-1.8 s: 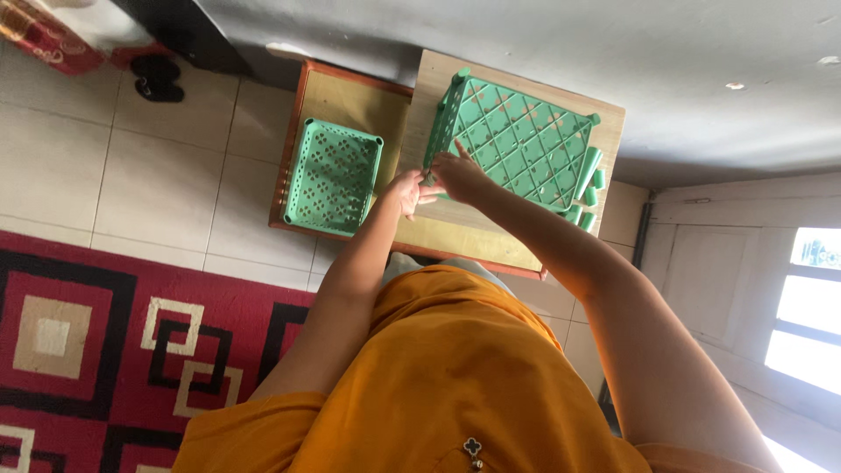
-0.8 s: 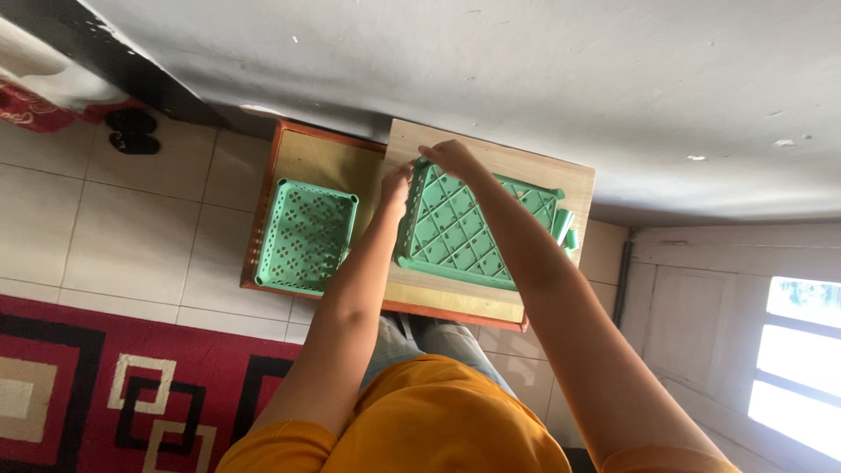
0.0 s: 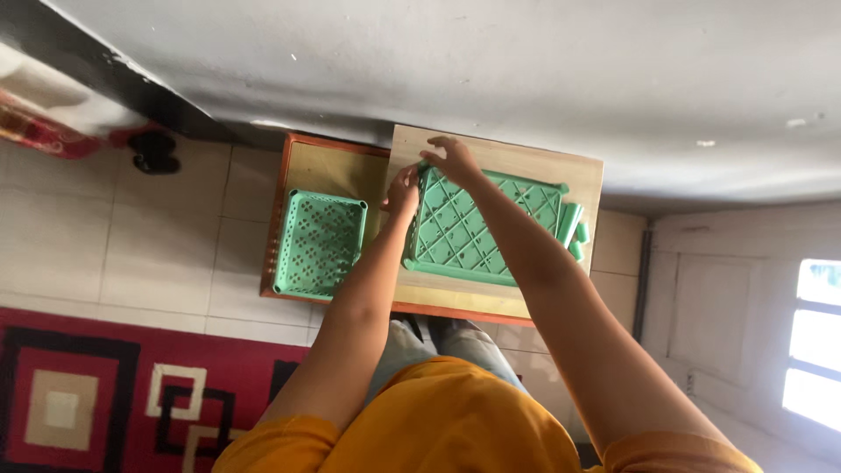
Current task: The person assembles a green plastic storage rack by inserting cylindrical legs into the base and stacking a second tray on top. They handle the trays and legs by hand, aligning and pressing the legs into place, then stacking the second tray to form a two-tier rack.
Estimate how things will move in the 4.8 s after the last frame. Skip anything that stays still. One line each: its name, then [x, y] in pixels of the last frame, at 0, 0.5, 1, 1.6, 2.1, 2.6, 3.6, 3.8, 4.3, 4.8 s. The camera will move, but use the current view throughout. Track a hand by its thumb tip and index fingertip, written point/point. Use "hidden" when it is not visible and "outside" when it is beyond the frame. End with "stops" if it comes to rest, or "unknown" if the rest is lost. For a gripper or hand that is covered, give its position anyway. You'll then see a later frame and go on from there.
green lattice rack tray: [486, 226] [480, 224] [481, 223] [475, 216] [476, 212] [472, 212] [470, 213] [468, 215] [481, 215] [479, 214]
long green tube leg: [572, 221] [572, 221] [572, 221] [572, 221] [572, 221] [572, 221] [563, 217] [578, 211] [612, 192] [577, 176]
left hand: [414, 172]/[414, 170] [456, 176]/[430, 152] [464, 175]/[431, 151] [522, 246]/[514, 206] [527, 239]/[517, 204] [546, 209]/[541, 171] [547, 210]/[537, 179] [548, 211]/[536, 178] [549, 212]/[528, 177] [547, 213]/[526, 178]
right hand: [424, 154]/[430, 143] [557, 206]/[561, 206] [553, 208]/[550, 207] [547, 245]/[536, 252] [552, 246]/[537, 249] [567, 251]/[576, 247] [545, 226]/[555, 233] [566, 219]/[569, 226] [617, 197]/[621, 193] [577, 177]/[586, 171]

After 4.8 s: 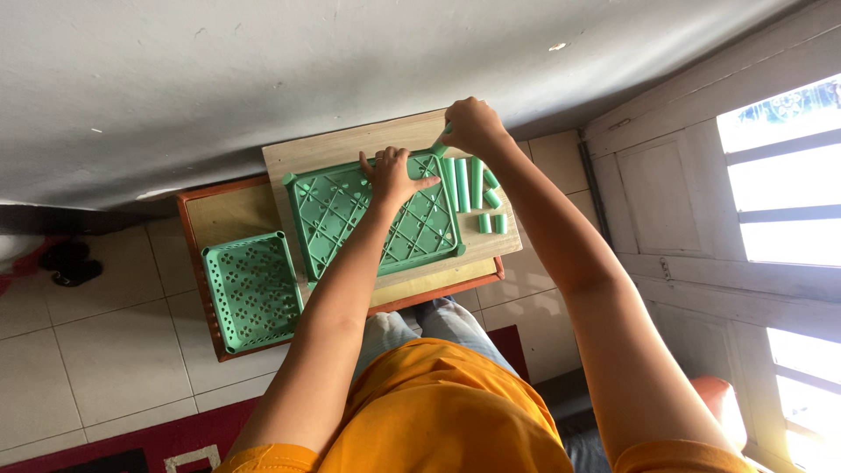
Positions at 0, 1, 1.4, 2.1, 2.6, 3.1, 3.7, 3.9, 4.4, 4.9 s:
long green tube leg: [476, 183] [476, 183] [478, 176] [490, 175] [491, 241] [468, 260] [460, 264] [459, 262] [468, 252] [466, 260]
left hand: [439, 185]/[407, 156] [439, 183]/[406, 157] [440, 185]/[408, 159] [431, 183]/[400, 131] [445, 259]/[449, 213] [430, 270]/[455, 223] [433, 269]/[459, 221] [433, 270]/[459, 220] [429, 260]/[427, 204] [433, 197]/[411, 161]
right hand: [445, 140]/[453, 130] [483, 136]/[475, 147] [473, 191]/[483, 187] [498, 185]/[503, 186] [501, 237]/[502, 233] [478, 252]/[481, 251] [476, 248]/[471, 259] [474, 245]/[470, 255] [486, 224]/[480, 238] [467, 202]/[470, 196]

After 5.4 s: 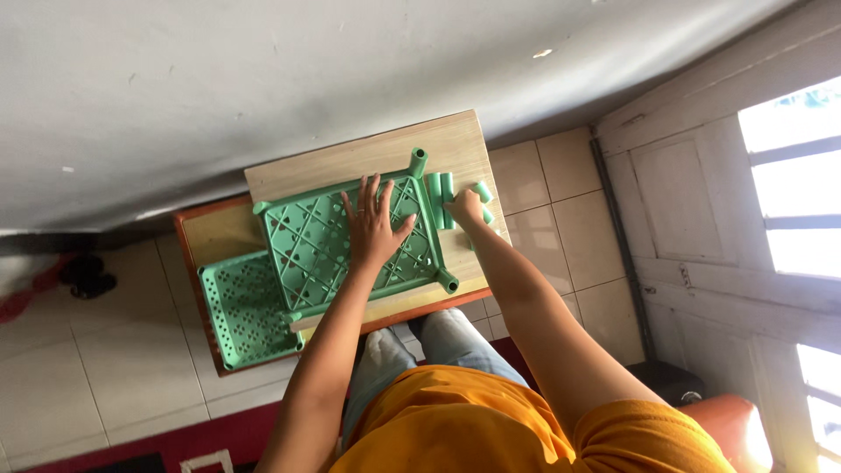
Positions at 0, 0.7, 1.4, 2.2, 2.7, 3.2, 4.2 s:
green lattice rack tray: [351, 243] [351, 233] [344, 250] [348, 253] [346, 252] [346, 266] [345, 250]
long green tube leg: [447, 197] [463, 163] [283, 330] [282, 328] [282, 326] [269, 335] [269, 335]
left hand: [414, 214]/[388, 181] [363, 224]/[359, 208] [285, 289]/[283, 274] [273, 293]/[292, 272] [271, 287]/[290, 273] [324, 255]/[330, 237] [442, 162]/[453, 133]
right hand: [442, 203]/[454, 203] [473, 176]/[479, 174] [279, 345]/[283, 330] [281, 332]/[284, 323] [280, 331]/[286, 321] [305, 300]/[329, 285] [472, 184]/[462, 178]

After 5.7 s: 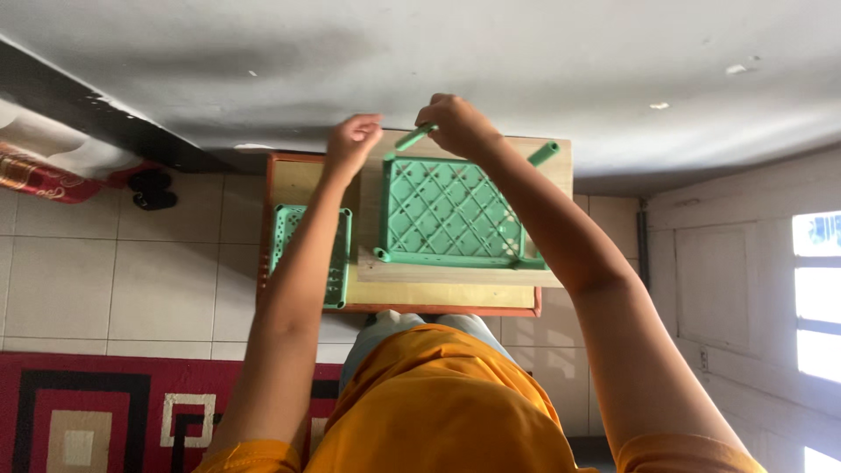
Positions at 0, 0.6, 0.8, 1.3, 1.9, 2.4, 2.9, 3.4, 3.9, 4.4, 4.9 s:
long green tube leg: [414, 137] [394, 143] [391, 146] [392, 150] [392, 151] [401, 147] stops
left hand: [382, 129]/[381, 118] [390, 152]/[396, 140] [390, 154]/[396, 140] [394, 157]/[395, 147] [398, 156]/[393, 152] [356, 132]/[349, 107] [260, 124]/[308, 87] [101, 240]/[148, 161] outside/[55, 214] [16, 285]/[83, 220] [141, 264]/[177, 232]
right hand: [426, 129]/[418, 125] [402, 138]/[400, 140] [401, 144]/[396, 144] [402, 154]/[398, 150] [394, 153]/[390, 151] [431, 114]/[431, 108] [502, 120]/[471, 89] [435, 203]/[410, 129] [338, 275]/[334, 189] [301, 291]/[304, 236] [316, 273]/[320, 253]

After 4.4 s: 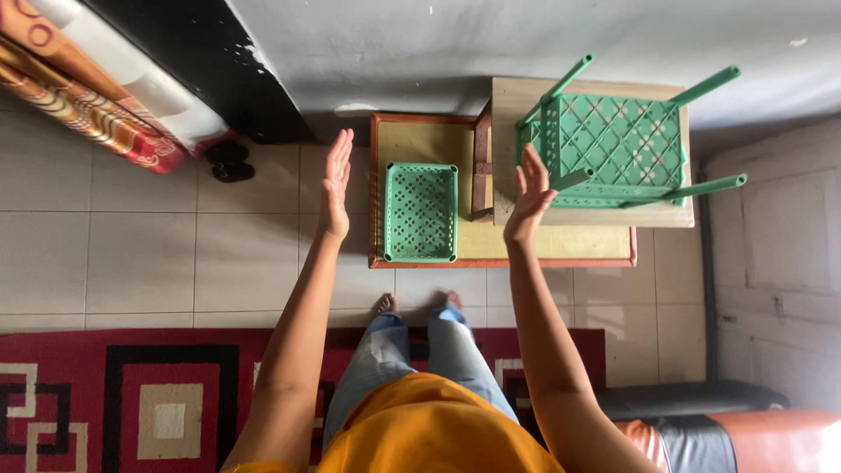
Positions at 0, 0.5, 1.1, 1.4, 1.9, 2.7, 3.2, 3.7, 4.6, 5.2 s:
green perforated basket tray: [420, 212] [420, 212] [420, 212] [404, 211] [400, 211] [417, 160] [532, 134] [688, 109] [703, 81] [639, 108]
left hand: [321, 181]/[342, 131] [336, 195]/[347, 170] [359, 202]/[362, 195] [369, 203]/[363, 204] [366, 214]/[361, 213] [356, 150]/[353, 150] [464, 103]/[459, 104] [632, 77]/[620, 57] [632, 36]/[613, 56] [568, 71]/[554, 84]
right hand: [555, 190]/[530, 148] [487, 204]/[475, 191] [455, 214]/[449, 211] [439, 221]/[444, 217] [438, 218]/[442, 219] [479, 175]/[479, 176] [616, 177]/[593, 169] [792, 155]/[761, 145] [790, 123]/[838, 92] [751, 79]/[724, 86]

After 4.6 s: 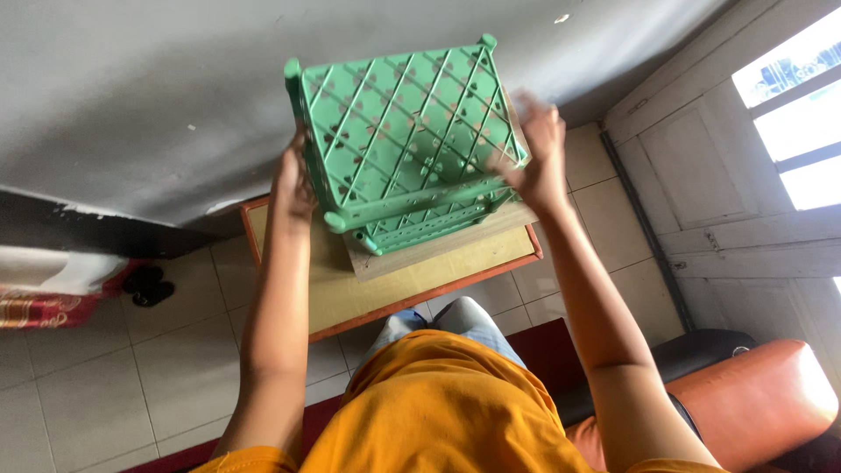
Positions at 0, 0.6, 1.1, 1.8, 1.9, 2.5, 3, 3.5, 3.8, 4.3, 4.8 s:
green perforated basket tray: [405, 131] [407, 150] [404, 148] [405, 150] [406, 150] [405, 150] [409, 155] [406, 162] [407, 164] [414, 139] [416, 142]
left hand: [306, 122]/[325, 133] [308, 150]/[318, 158] [462, 52]/[454, 36] [478, 73]/[467, 77] [474, 74]/[465, 79] [475, 74]/[465, 77] [476, 72]/[461, 81] [483, 78]/[453, 87] [481, 79]/[458, 80] [505, 210]/[509, 165] [496, 208]/[517, 173]
right hand: [489, 151]/[515, 108] [486, 94]/[480, 99] [482, 91]/[473, 98] [475, 90]/[468, 87] [474, 90]/[468, 87] [476, 92]/[472, 88] [473, 93]/[467, 88] [470, 97]/[467, 96] [470, 92]/[473, 94] [529, 168]/[510, 181] [507, 201]/[511, 195]

